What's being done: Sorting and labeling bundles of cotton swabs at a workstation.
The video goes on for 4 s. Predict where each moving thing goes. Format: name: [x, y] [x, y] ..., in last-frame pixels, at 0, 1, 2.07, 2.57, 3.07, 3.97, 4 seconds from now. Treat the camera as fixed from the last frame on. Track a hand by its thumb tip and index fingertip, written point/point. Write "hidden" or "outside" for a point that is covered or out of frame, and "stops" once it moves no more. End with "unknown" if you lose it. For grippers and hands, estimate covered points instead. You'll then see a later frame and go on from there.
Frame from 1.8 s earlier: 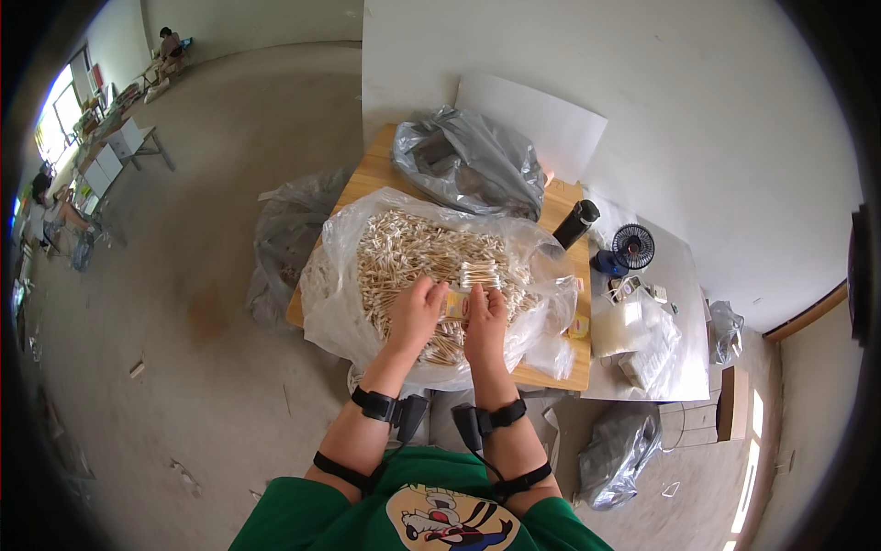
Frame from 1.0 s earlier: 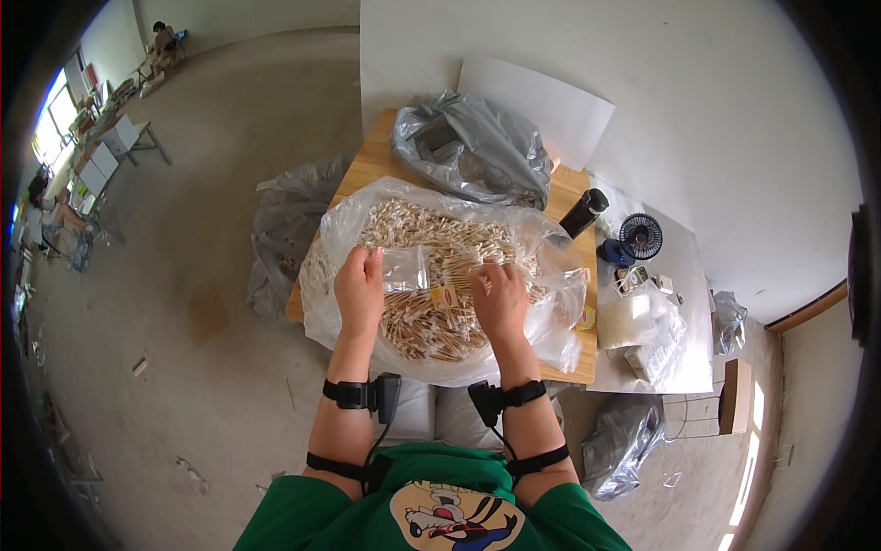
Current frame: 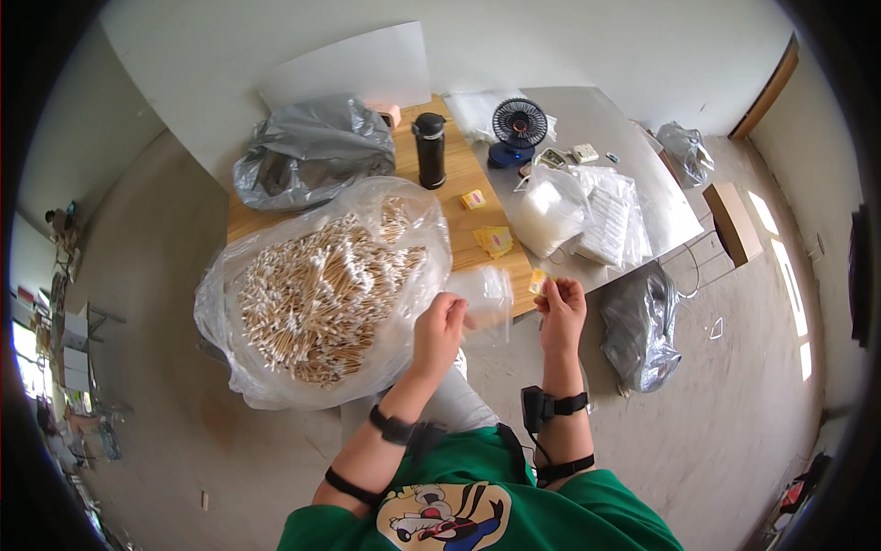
small clear plastic bag: [480, 309] [486, 285] [473, 292] stops
yellow paper label: [537, 281] [495, 233] [491, 241] stops
small clear plastic bag: hidden hidden hidden [309, 218] [316, 283] [321, 325] [323, 323]
bundle of cotton swabs: hidden hidden hidden [310, 219] [316, 283] hidden hidden
left hand: [462, 303]/[462, 306] [492, 290]/[479, 268] [311, 234]/[315, 218] [302, 223]/[302, 222] [299, 277]/[301, 280] [324, 317]/[325, 330] [325, 318]/[325, 331]
right hand: [551, 281]/[554, 282] [497, 239]/[504, 233] [578, 334]/[580, 331] [560, 312]/[564, 311] [322, 272]/[322, 245] [335, 329]/[324, 310] [336, 331]/[324, 311]

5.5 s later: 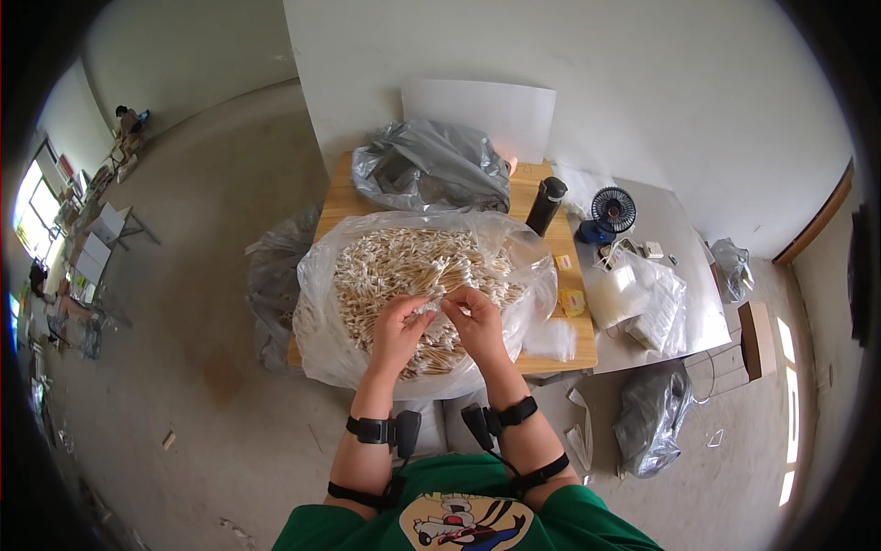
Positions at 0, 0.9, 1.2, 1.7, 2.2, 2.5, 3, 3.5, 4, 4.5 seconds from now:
small clear plastic bag: [435, 311] [436, 316] [435, 317] [413, 310] [397, 290] [428, 291] [568, 342] [551, 336] [558, 346] [557, 346]
yellow paper label: hidden [439, 317] [438, 317] [421, 310] [406, 288] [439, 302] [618, 344] [599, 354] [568, 295] [575, 301]
bundle of cotton swabs: [436, 320] [439, 316] [439, 317] [443, 306] [436, 289] hidden hidden hidden hidden hidden
left hand: [430, 313]/[426, 299] [413, 296]/[414, 310] [410, 297]/[408, 316] [383, 292]/[384, 308] [370, 271]/[367, 288] [417, 270]/[405, 277] [548, 325]/[547, 338] [534, 320]/[528, 311] [554, 340]/[551, 318] [557, 347]/[553, 324]
right hand: [443, 307]/[447, 299] [463, 295]/[458, 303] [460, 292]/[455, 301] [463, 283]/[460, 295] [440, 272]/[447, 266] [459, 291]/[441, 294] [618, 346]/[621, 340] [593, 357]/[594, 354] [567, 301]/[573, 297] [574, 321]/[576, 320]

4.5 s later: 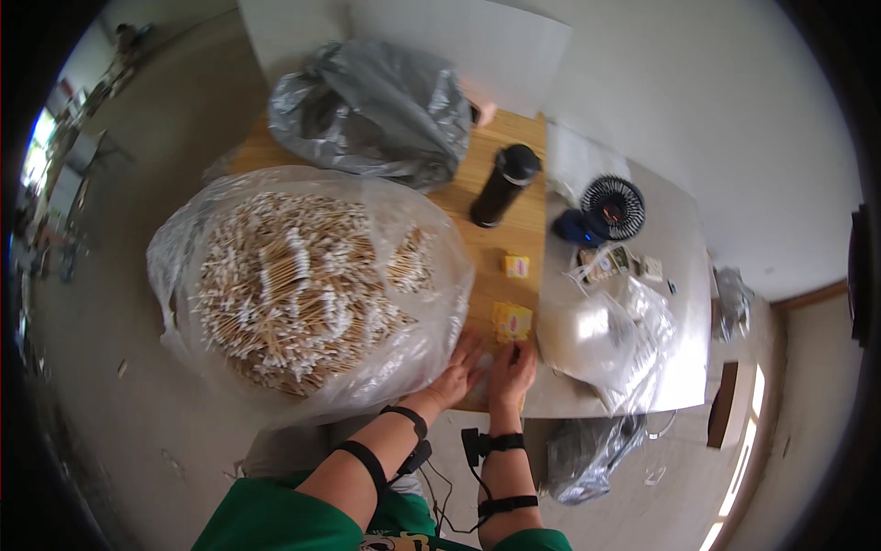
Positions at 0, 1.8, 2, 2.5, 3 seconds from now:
right hand: [511, 346]/[515, 345] [509, 342]/[512, 345] [513, 344]/[517, 346] [528, 362]/[526, 362] [605, 376]/[590, 365]

